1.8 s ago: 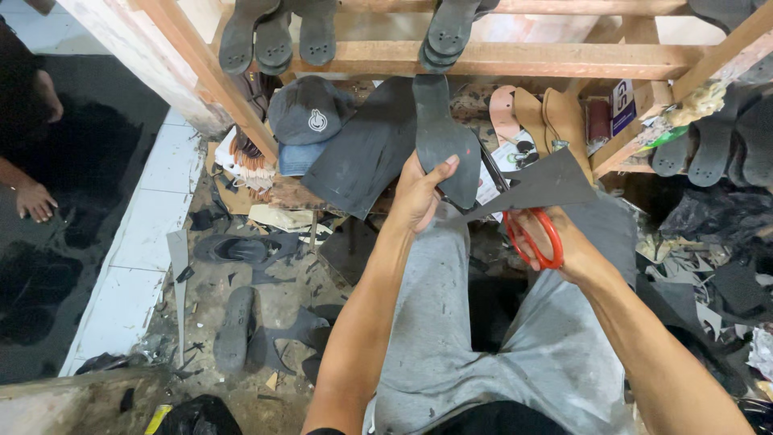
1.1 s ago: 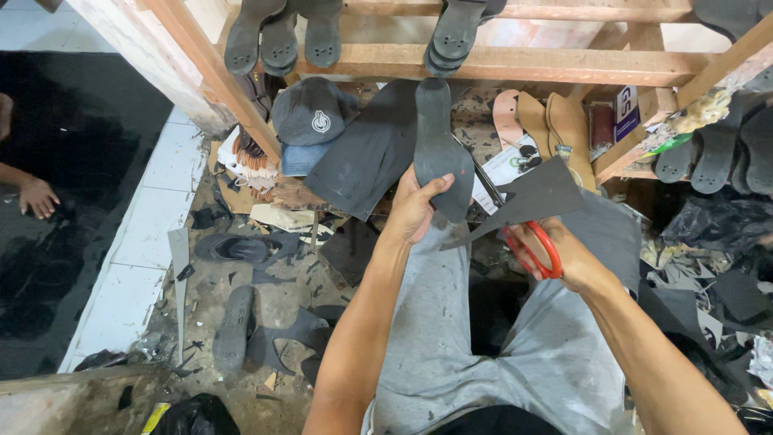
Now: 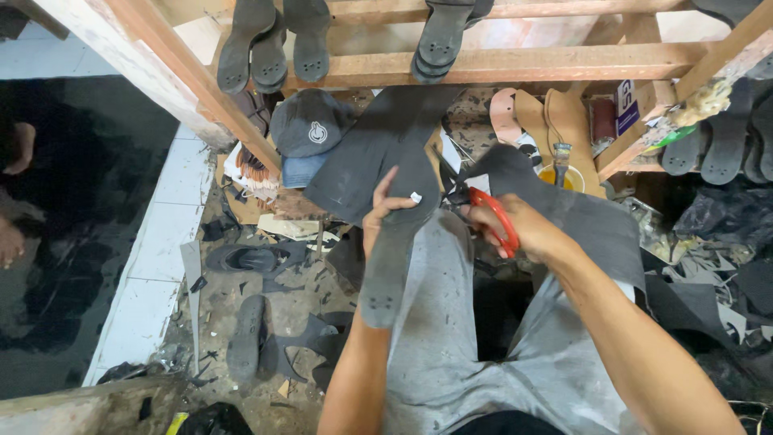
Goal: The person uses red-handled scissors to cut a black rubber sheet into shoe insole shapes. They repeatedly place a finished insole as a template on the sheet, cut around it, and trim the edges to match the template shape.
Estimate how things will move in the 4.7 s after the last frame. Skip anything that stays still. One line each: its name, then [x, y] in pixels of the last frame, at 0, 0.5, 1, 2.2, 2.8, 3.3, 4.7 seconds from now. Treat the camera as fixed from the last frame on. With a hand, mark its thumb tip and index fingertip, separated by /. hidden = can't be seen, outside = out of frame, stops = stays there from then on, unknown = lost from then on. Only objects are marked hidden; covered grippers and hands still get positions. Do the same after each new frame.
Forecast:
red-handled scissors: [473, 202] [475, 180] [490, 184] [572, 27] [579, 29] [590, 21] [590, 21]
black pointed insole: [396, 242] [438, 191] [452, 192] [488, 124] [488, 133] [497, 139] [322, 280]
left hand: [415, 214]/[414, 206] [419, 175]/[413, 144] [449, 173]/[458, 168] [476, 169]/[487, 163] [477, 171]/[489, 166] [489, 180]/[500, 174] [326, 292]/[323, 282]
right hand: [466, 210]/[481, 231] [445, 186]/[459, 191] [462, 184]/[464, 191] [557, 46]/[576, 56] [558, 21]/[598, 8] [529, 40]/[515, 59] [516, 36]/[508, 39]

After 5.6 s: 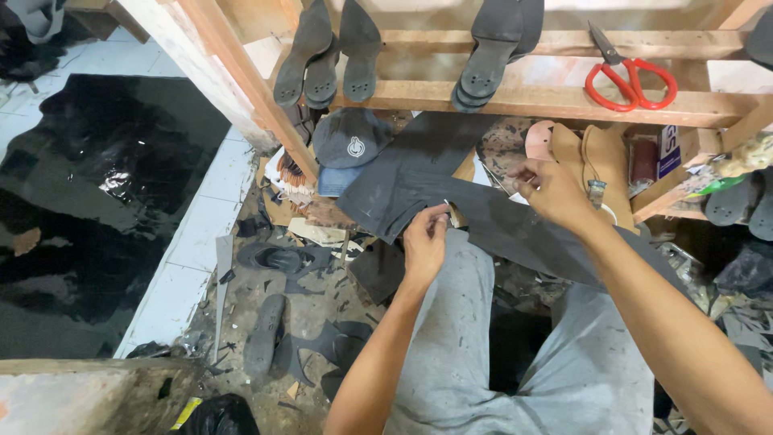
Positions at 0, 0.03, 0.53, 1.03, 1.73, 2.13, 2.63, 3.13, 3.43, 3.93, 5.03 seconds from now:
black rubber sheet: [525, 232] [525, 232] [525, 232] [525, 232] [519, 232] [530, 219] [564, 233] [563, 232] [563, 232] [569, 234] [575, 245]
black pointed insole: [359, 48] [359, 48] [359, 48] [368, 50] [573, 247] [567, 281] [528, 276] [525, 280] [525, 280] [523, 279] [526, 285]
left hand: [439, 214]/[440, 202] [444, 210]/[446, 197] [436, 56]/[412, 21] [395, 78]/[358, 57] [484, 225]/[467, 232] [499, 227]/[502, 214] [492, 223]/[503, 219] [493, 225]/[506, 219] [493, 224]/[504, 220] [485, 227]/[498, 218] [484, 226]/[495, 222]
right hand: [519, 184]/[513, 174] [521, 182]/[516, 171] [542, 172]/[537, 165] [553, 198]/[543, 195] [579, 262]/[567, 232] [555, 307]/[570, 283] [525, 308]/[533, 293] [519, 306]/[524, 295] [519, 306]/[526, 295] [516, 307]/[525, 296] [520, 312]/[531, 302]

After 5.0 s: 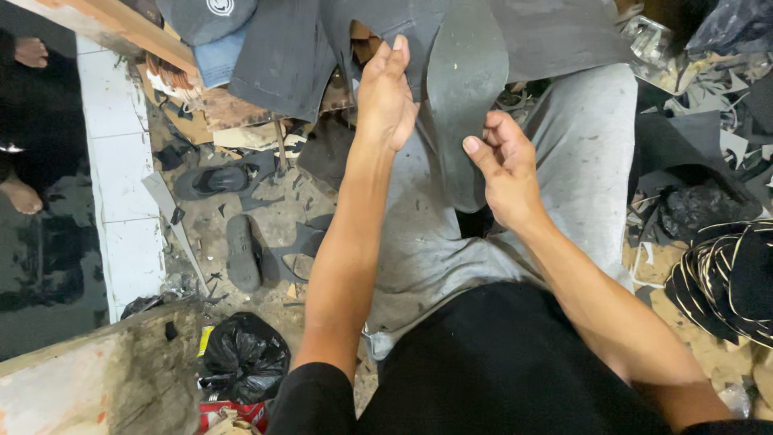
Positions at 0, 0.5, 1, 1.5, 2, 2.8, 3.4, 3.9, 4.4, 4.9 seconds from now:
black rubber sheet: [519, 34] [507, 35] [510, 32] [511, 32] [508, 29] [511, 45] [468, 37] [485, 49] [486, 52] [516, 38]
black pointed insole: [463, 103] [448, 96] [446, 93] [447, 93] [447, 102] [462, 114] [424, 126] [430, 116] [434, 133] [457, 118]
left hand: [401, 43]/[415, 35] [396, 42]/[409, 39] [396, 44]/[412, 34] [396, 43]/[410, 37] [435, 69]/[425, 42] [454, 112]/[454, 95] [412, 84]/[415, 84] [420, 88]/[408, 96] [420, 79]/[417, 83] [441, 56]/[442, 61]
right hand: [465, 141]/[476, 125] [454, 137]/[464, 120] [453, 138]/[457, 121] [454, 138]/[458, 123] [452, 139]/[457, 125] [481, 122]/[478, 111] [507, 44]/[511, 65] unknown

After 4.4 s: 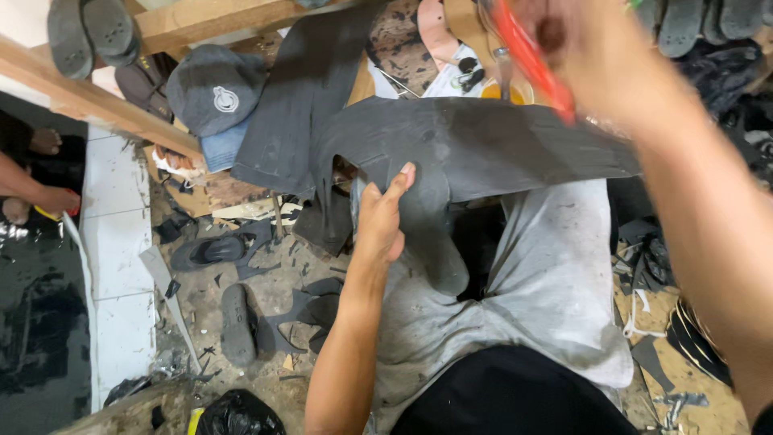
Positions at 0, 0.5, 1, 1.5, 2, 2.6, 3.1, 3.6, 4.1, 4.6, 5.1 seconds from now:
red-handled scissors: hidden [526, 285] [517, 280] [505, 265] [499, 246] [502, 247] [487, 215] [486, 198] [519, 191] [531, 213] [516, 231]
black rubber sheet: [465, 143] [493, 129] [483, 129] [489, 135] [500, 140] [500, 142] [508, 145] [515, 144] [532, 152] [529, 157] [512, 181]
black pointed insole: [425, 215] [444, 201] [452, 203] [456, 205] [451, 216] [432, 215] [431, 209] [421, 205] [413, 175] [405, 180] [388, 165]
left hand: [409, 171]/[406, 171] [426, 151]/[427, 152] [432, 157]/[435, 154] [441, 165]/[441, 162] [443, 172]/[441, 164] [431, 169]/[425, 157] [435, 169]/[432, 155] [432, 167]/[432, 154] [428, 167]/[425, 151] [442, 197]/[447, 198] [414, 174]/[412, 163]

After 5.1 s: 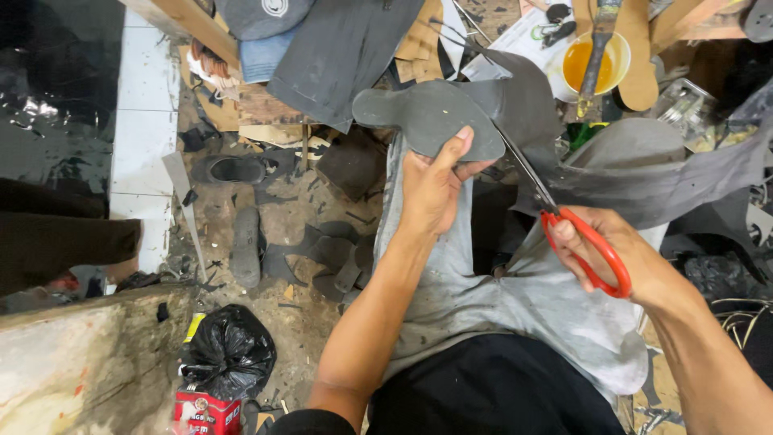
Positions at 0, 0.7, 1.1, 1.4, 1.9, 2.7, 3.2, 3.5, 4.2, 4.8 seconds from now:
red-handled scissors: [562, 226] [534, 201] [529, 199] [513, 186] [483, 166] [484, 146] [465, 133] [483, 77] [480, 62] [477, 53]
black rubber sheet: [580, 169] [565, 149] [570, 149] [597, 137] [618, 57] stops
black pointed insole: [435, 118] [429, 104] [425, 98] [422, 90] [380, 70] [420, 170] [409, 153] [406, 149] [438, 125] [464, 135]
left hand: [462, 135]/[462, 122] [466, 139]/[466, 119] [445, 122]/[443, 101] [443, 124]/[437, 99] [402, 106]/[394, 81] [391, 144]/[407, 108] [395, 135]/[391, 116] [389, 126]/[390, 110] [418, 101]/[423, 88] [450, 116]/[451, 102]
right hand: [550, 217]/[558, 250] [528, 192]/[535, 226] [519, 190]/[533, 223] [504, 179]/[511, 209] [475, 159]/[479, 192] [488, 137]/[465, 177] [452, 135]/[450, 155] [472, 84]/[488, 102] [473, 57]/[483, 60] [475, 87]/[472, 100]

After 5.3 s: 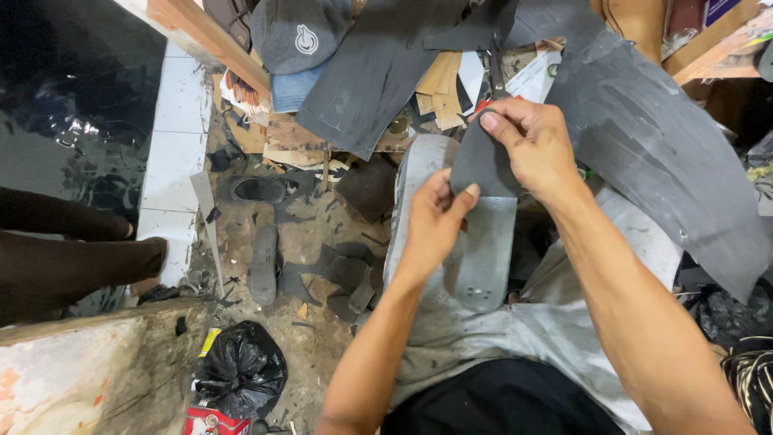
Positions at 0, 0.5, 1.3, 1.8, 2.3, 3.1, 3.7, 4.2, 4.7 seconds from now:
black rubber sheet: [634, 121] [634, 121] [634, 121] [610, 106] [628, 38] [476, 146] [551, 191] [540, 150] [554, 131]
black pointed insole: [486, 205] [339, 212] [340, 272] stops
left hand: [477, 191]/[475, 180] [346, 221]/[335, 216] [412, 151]/[397, 137] [563, 61]/[555, 42] [584, 17]/outside [396, 164]/[366, 123] [478, 176]/[454, 150] [501, 137]/[484, 114] outside
right hand: [486, 115]/[479, 118] [503, 96]/[488, 98] [547, 79]/[542, 72] [501, 154]/[513, 149] [494, 152]/[497, 123] [542, 146]/[554, 123] [754, 231]/[762, 224] [562, 14]/outside outside

